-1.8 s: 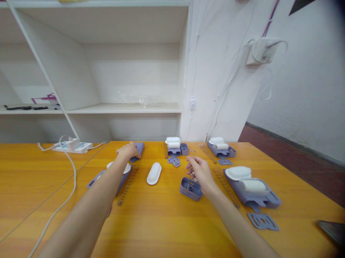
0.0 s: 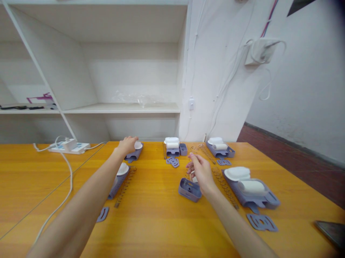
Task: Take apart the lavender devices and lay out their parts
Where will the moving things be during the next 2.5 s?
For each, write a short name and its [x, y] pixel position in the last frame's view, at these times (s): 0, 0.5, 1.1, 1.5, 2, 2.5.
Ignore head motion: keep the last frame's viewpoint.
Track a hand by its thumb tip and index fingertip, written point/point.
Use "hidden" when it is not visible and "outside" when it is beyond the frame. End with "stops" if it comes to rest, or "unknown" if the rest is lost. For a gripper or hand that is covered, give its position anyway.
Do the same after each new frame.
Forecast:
left hand: [134, 148]/[137, 141] [139, 152]/[136, 144] [143, 144]/[136, 141] [165, 148]/[159, 147] [179, 166]/[173, 156] [151, 158]/[146, 153]

